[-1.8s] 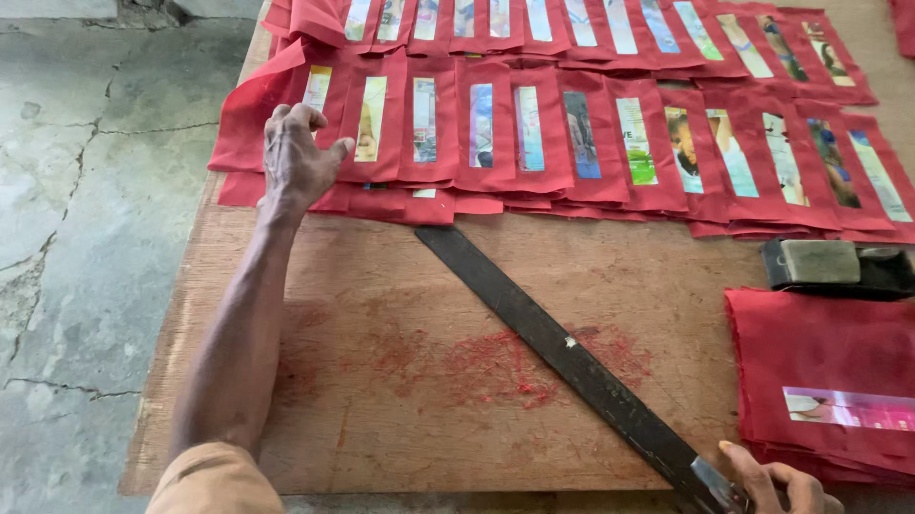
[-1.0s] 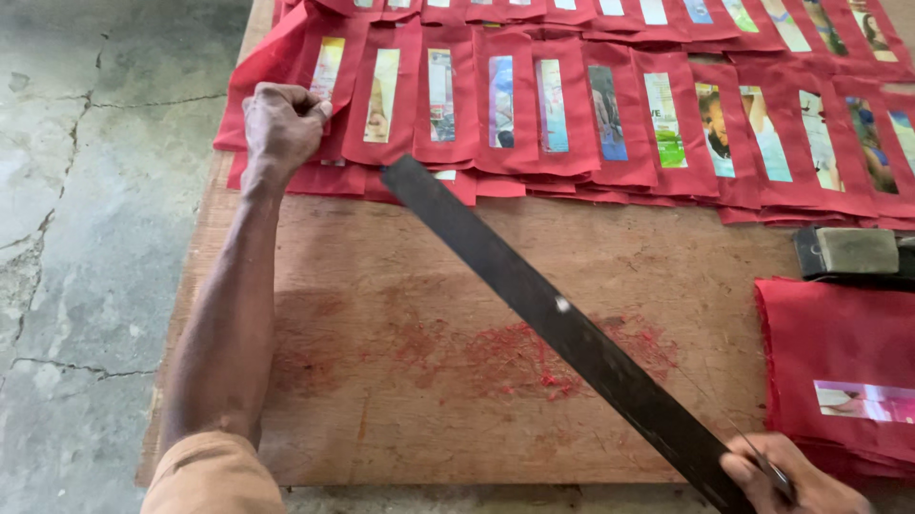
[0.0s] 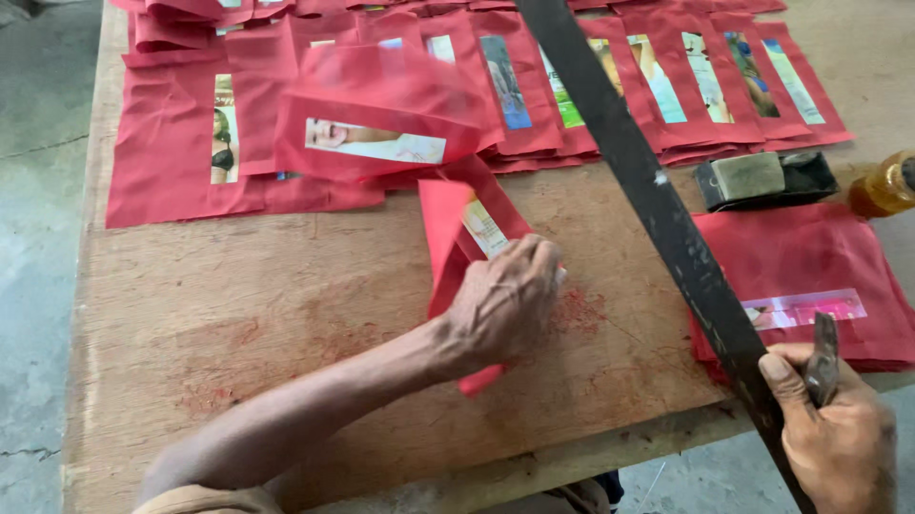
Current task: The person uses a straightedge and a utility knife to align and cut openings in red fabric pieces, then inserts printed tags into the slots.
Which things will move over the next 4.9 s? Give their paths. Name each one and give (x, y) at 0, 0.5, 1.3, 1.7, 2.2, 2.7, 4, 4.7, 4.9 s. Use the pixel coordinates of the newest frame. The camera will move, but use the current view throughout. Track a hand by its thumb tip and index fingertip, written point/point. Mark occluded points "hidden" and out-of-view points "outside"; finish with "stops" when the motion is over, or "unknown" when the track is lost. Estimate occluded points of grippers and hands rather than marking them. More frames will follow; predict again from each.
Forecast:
long dark metal straightedge: (655, 200) (629, 298) (619, 340) (619, 348) (623, 350) (620, 343) (717, 297) (691, 310) (671, 320)
silver utility knife: (822, 364) (835, 466) (808, 486) (799, 487) (792, 470) (783, 455) (893, 489) (865, 509) outside
red fabric piece with yellow-topped printed tag: (472, 257) (511, 289) (511, 289) (511, 289) (511, 289) (511, 289) (556, 300) (592, 295) (582, 294)
red fabric piece with baby-picture tag: (375, 121) (380, 133) (400, 146) (366, 38) (277, 205) (310, 296) (296, 133) stops
left hand: (568, 274)/(548, 266) (445, 145)/(498, 112) (493, 120)/(478, 111) outside (215, 48)/(193, 64) (302, 245)/(288, 156) (530, 335)/(534, 263) (579, 333)/(573, 246) (567, 335)/(536, 243)
right hand: (768, 360)/(773, 364) (780, 439)/(781, 441) (766, 458)/(770, 450) (755, 468)/(759, 456) (749, 461)/(751, 452) (737, 450)/(738, 440) (820, 461)/(816, 460) (800, 490)/(788, 475) (780, 495)/(771, 488)

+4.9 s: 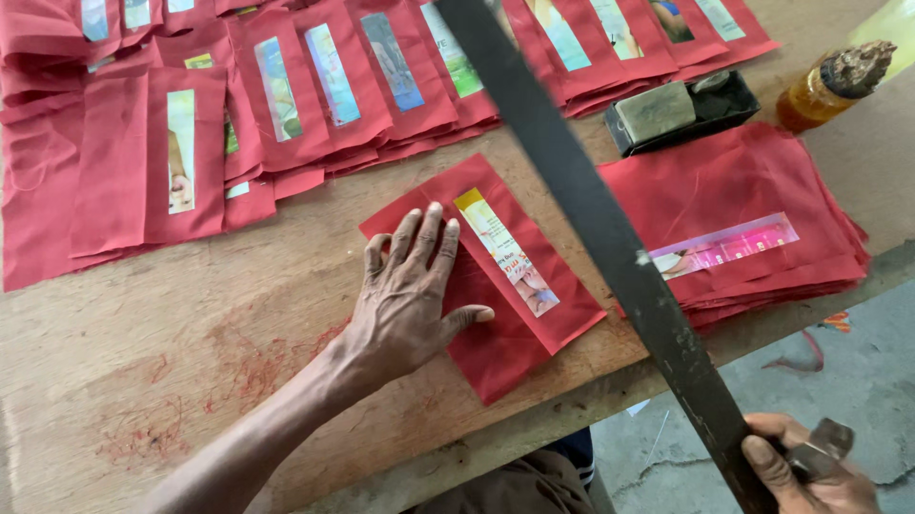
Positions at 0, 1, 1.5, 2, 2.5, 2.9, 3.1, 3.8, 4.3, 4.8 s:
long dark metal straightedge: (626, 271) (598, 304) (571, 336) (551, 355) (540, 364) (658, 303) (680, 294) (573, 334) (554, 324) (566, 348)
silver utility knife: (816, 453) (765, 474) (740, 493) (719, 502) hidden hidden hidden (764, 492) (736, 497) (710, 475)
left hand: (490, 316)/(447, 224) (477, 295)/(476, 264) (495, 336)/(448, 222) (490, 327)/(439, 215) (480, 335)/(437, 227) (479, 332)/(422, 217) (480, 333)/(429, 231) (445, 283)/(416, 214) (501, 303)/(519, 243) (555, 319)/(578, 317)
right hand: (744, 435)/(738, 427) (716, 460)/(712, 454) (692, 482)/(688, 477) (671, 498)/(662, 489) (655, 491)/(649, 479) (728, 474)/(715, 458) (747, 468)/(729, 453) (723, 462)/(688, 464) (694, 472)/(692, 464) (665, 460)/(656, 424)

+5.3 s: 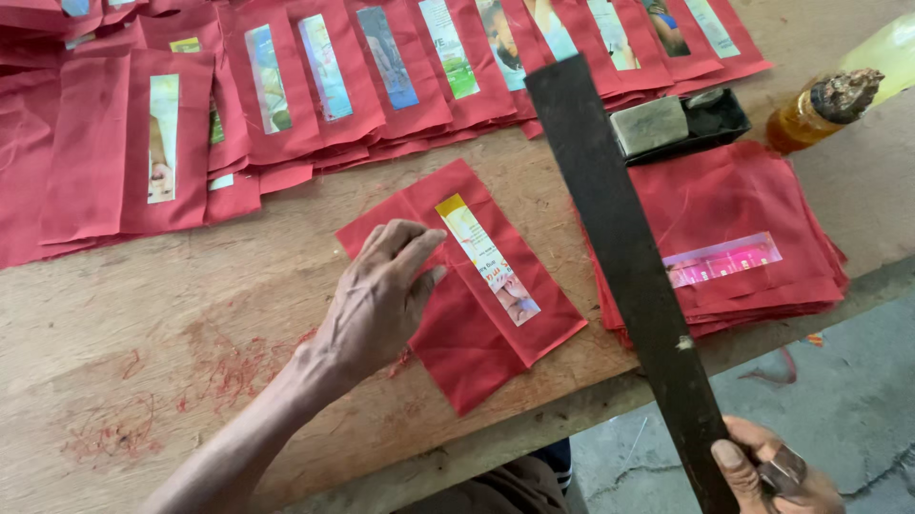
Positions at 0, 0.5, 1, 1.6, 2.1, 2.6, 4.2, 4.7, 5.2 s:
long dark metal straightedge: (661, 337) (608, 372) (614, 369) (615, 367) (614, 366) (609, 365) (628, 361) (689, 360) (669, 355)
silver utility knife: (779, 473) (720, 479) (727, 480) (722, 473) (721, 472) (716, 470) (732, 471) (804, 509) (783, 492)
red fabric piece with yellow-topped printed tag: (463, 281) (463, 281) (463, 281) (463, 281) (463, 281) (457, 300) (477, 275) (469, 274) (469, 274)
left hand: (445, 270)/(444, 231) (449, 283)/(448, 276) (376, 277)/(377, 264) (441, 250)/(426, 249) (346, 241)/(360, 193) (414, 266)/(399, 263) (443, 280)/(440, 226) unknown
right hand: (722, 442)/(720, 430) (684, 454)/(687, 435) (688, 452)/(696, 435) (685, 451)/(696, 434) (684, 448)/(694, 433) (684, 449)/(687, 427) (718, 456)/(718, 427) (756, 453)/(742, 436) (734, 451)/(730, 436)

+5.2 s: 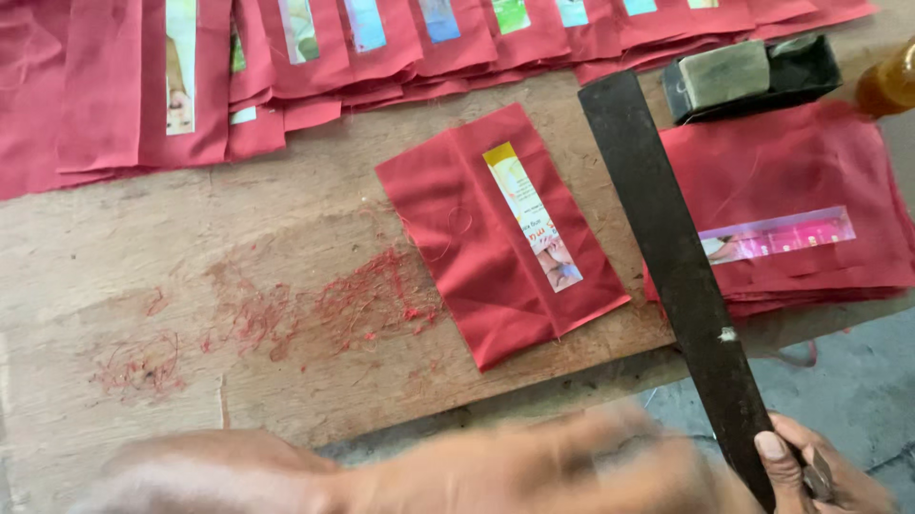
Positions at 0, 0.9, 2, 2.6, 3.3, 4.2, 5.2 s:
long dark metal straightedge: (703, 328) (585, 335) (560, 328) stops
silver utility knife: (815, 475) (700, 442) (668, 429) stops
left hand: (556, 484)/(619, 453) (492, 254)/(453, 158) (508, 272)/(477, 182) stops
right hand: (766, 430)/(762, 415) (659, 426)/(657, 416) (626, 420)/(623, 412) stops

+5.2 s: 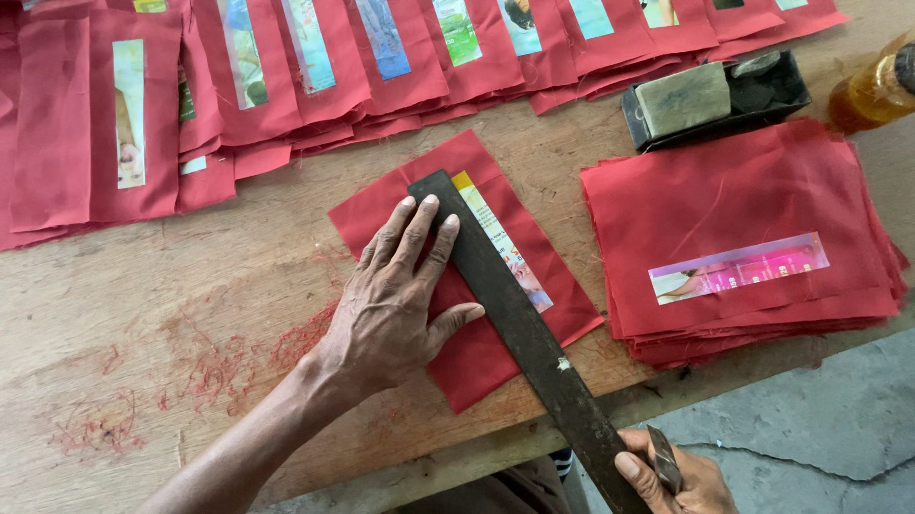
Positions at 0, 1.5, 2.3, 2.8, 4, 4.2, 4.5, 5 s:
silver utility knife: (665, 463) (687, 376) (743, 398) (760, 439) (653, 269) (568, 205) (550, 199) (550, 203)
left hand: (482, 313)/(448, 218) (480, 311)/(446, 217) (482, 307)/(448, 213) (483, 310)/(451, 213) (511, 312)/(451, 210) stops
right hand: (621, 455)/(610, 443) (684, 423)/(673, 366) (746, 409)/(774, 369) (731, 432)/(804, 384) (544, 248)/(540, 235) (487, 190)/(485, 182) (479, 185)/(476, 179) (474, 189)/(474, 185)

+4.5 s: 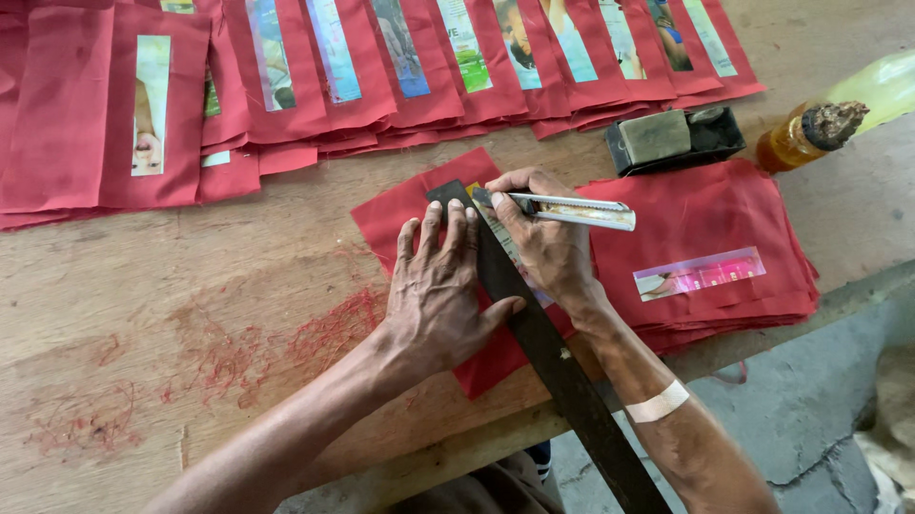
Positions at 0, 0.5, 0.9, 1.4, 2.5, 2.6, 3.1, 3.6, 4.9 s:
silver utility knife: (560, 208) (561, 211) (557, 209) (553, 210) (619, 319) (624, 323) (629, 327) (630, 335) (715, 254)
right hand: (500, 193)/(496, 188) (497, 196)/(496, 193) (489, 197)/(494, 192) (486, 199)/(495, 199) (541, 290)/(549, 287) (543, 294)/(551, 289) (553, 300)/(561, 298) (555, 304)/(558, 299) (640, 250)/(665, 239)

